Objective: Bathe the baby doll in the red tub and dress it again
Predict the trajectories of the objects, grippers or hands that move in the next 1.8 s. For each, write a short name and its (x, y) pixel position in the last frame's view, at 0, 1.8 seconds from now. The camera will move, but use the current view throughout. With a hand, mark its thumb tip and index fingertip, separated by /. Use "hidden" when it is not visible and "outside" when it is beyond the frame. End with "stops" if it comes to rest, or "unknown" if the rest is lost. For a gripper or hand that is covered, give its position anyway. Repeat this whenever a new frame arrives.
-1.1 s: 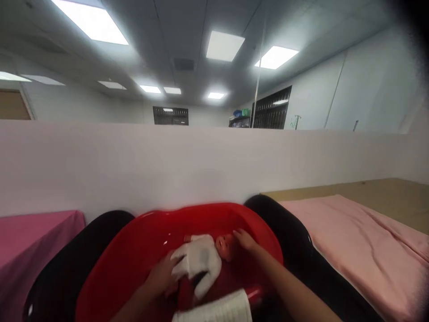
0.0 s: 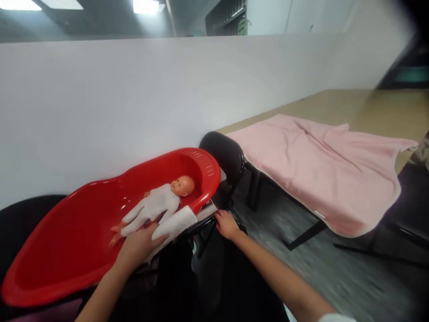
right hand: (217, 225)/(213, 217) (204, 218)/(211, 205)

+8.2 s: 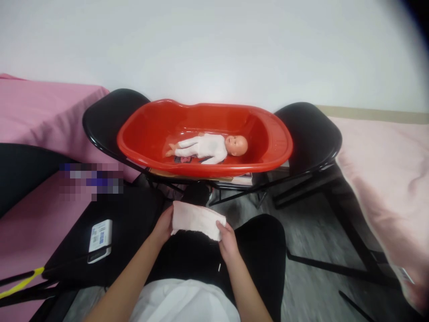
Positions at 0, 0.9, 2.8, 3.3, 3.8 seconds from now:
white washcloth: (198, 219) (213, 217) (211, 230) (248, 120) (239, 126)
left hand: (179, 204)/(183, 208) (214, 217)/(217, 208) (206, 205)/(205, 213) (237, 142)/(237, 140) (234, 153)/(235, 140)
right hand: (217, 220)/(215, 217) (212, 223)/(213, 211) (221, 219)/(207, 216) (252, 122)/(248, 122) (239, 126)/(235, 126)

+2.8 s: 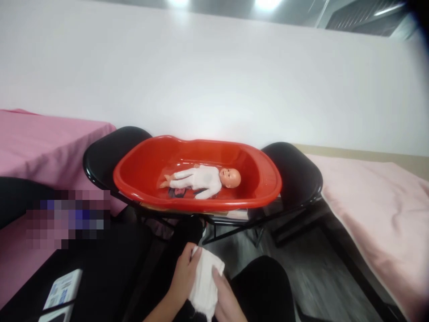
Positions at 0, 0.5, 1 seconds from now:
white washcloth: (204, 281) (240, 158) (233, 161)
left hand: (200, 247)/(199, 258) (231, 177)/(231, 174) (229, 186)/(229, 173)
right hand: (216, 265)/(200, 261) (243, 160)/(240, 160) (232, 161)/(229, 161)

